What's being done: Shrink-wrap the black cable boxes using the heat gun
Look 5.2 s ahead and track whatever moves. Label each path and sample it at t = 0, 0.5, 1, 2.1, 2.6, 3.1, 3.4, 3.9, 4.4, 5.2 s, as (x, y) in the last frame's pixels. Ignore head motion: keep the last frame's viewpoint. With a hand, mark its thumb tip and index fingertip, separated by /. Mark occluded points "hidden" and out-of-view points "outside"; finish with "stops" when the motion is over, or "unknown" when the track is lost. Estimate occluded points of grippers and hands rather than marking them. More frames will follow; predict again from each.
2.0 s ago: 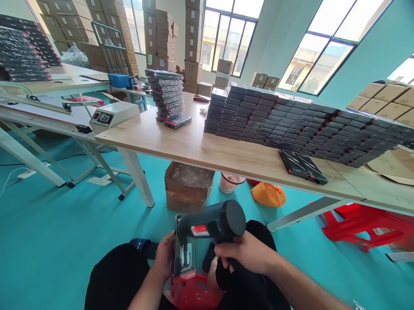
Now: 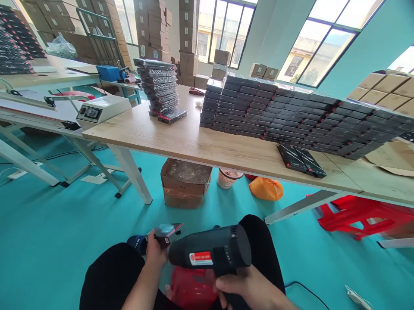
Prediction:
black heat gun: (215, 251) (235, 238) (238, 244) (226, 227) (232, 262) (251, 235) (251, 231) (245, 219) (217, 226) (232, 222)
black cable box: (168, 232) (170, 235) (172, 236) (181, 250) (172, 241) (186, 230) (187, 229) (188, 230) (181, 234) (184, 228)
left hand: (162, 229)/(164, 226) (162, 234)/(164, 223) (164, 234)/(164, 226) (176, 238)/(176, 238) (167, 235)/(166, 232) (181, 237)/(182, 227) (181, 235)/(183, 227) (181, 239)/(185, 228) (180, 241)/(185, 230) (177, 236)/(181, 225)
right hand: (216, 275)/(218, 287) (233, 256)/(230, 267) (234, 270)/(231, 274) (224, 253)/(226, 259) (233, 287)/(235, 300) (250, 251)/(242, 251) (250, 246)/(245, 247) (246, 231)/(241, 236) (220, 250)/(225, 254) (227, 240)/(229, 247)

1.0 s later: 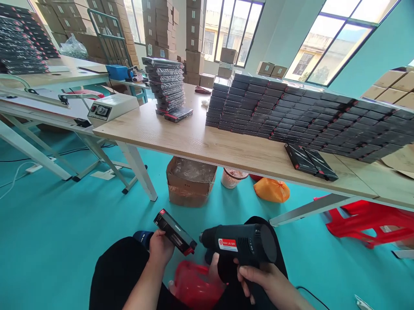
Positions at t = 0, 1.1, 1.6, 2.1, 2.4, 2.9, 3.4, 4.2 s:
black heat gun: (241, 244) (229, 226) (235, 261) (254, 235) (254, 231) (248, 219) (220, 224) (235, 221)
black cable box: (175, 232) (183, 247) (174, 238) (188, 228) (189, 226) (190, 228) (183, 231) (186, 226)
left hand: (166, 231)/(167, 222) (178, 235)/(178, 234) (169, 232)/(168, 228) (183, 234)/(184, 224) (183, 232)/(186, 224) (183, 236)/(187, 226) (182, 238)/(187, 228) (179, 233)/(183, 222)
right hand: (237, 269)/(233, 273) (227, 252)/(228, 258) (235, 286)/(236, 299) (253, 251)/(245, 251) (254, 246)/(247, 247) (249, 231)/(244, 235) (223, 249)/(228, 253) (230, 239)/(231, 246)

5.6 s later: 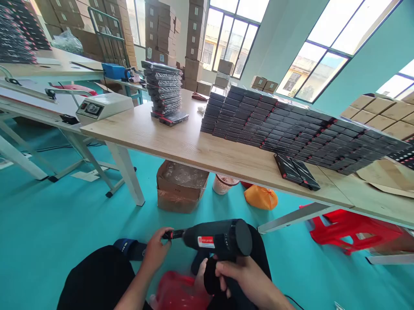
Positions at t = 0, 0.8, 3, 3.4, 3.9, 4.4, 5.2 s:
black heat gun: (220, 239) (222, 228) (202, 254) (210, 248) (218, 220) (224, 242) (224, 255)
black cable box: hidden hidden (149, 245) (156, 244) (165, 256) (158, 246) (157, 244)
right hand: (210, 263)/(210, 271) (216, 247)/(213, 250) (203, 281)/(200, 289) (208, 275)/(205, 280) (213, 235)/(212, 238) (228, 258)/(223, 262) (226, 275)/(221, 277)

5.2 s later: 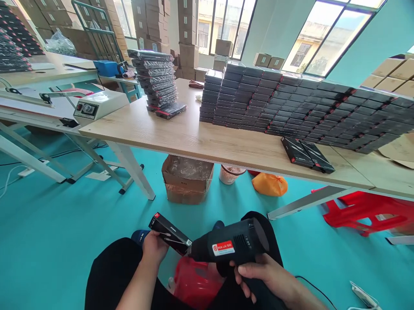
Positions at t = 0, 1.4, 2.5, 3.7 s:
black heat gun: (233, 244) (226, 221) (221, 214) hidden
black cable box: (170, 234) (180, 228) (179, 246) (175, 134)
left hand: (161, 232)/(160, 227) (177, 231)/(178, 224) (176, 223)/(186, 219) (169, 147)/(170, 154)
right hand: (236, 263)/(231, 264) (221, 242)/(221, 244) (218, 234)/(218, 237) unknown

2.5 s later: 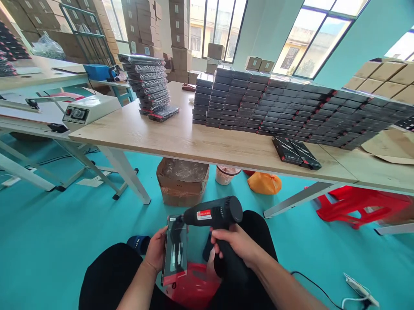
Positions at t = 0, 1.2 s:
black cable box: (175, 250) (168, 138)
left hand: (173, 226)/(183, 222) (162, 150)/(164, 157)

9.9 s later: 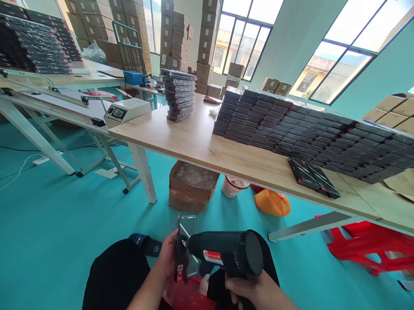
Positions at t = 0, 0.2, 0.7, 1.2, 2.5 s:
black heat gun: (228, 252) (248, 235) (248, 232) (227, 238) (235, 241)
black cable box: (186, 247) (187, 249) (189, 254) (188, 256) (185, 248)
left hand: (183, 230)/(187, 231) (181, 230)/(190, 231) (187, 234)/(192, 238) (188, 237)/(188, 234) (181, 238)/(180, 226)
right hand: (227, 275)/(225, 281) (243, 251)/(236, 252) (245, 245)/(237, 246) (227, 276)/(228, 278) (237, 277)/(235, 273)

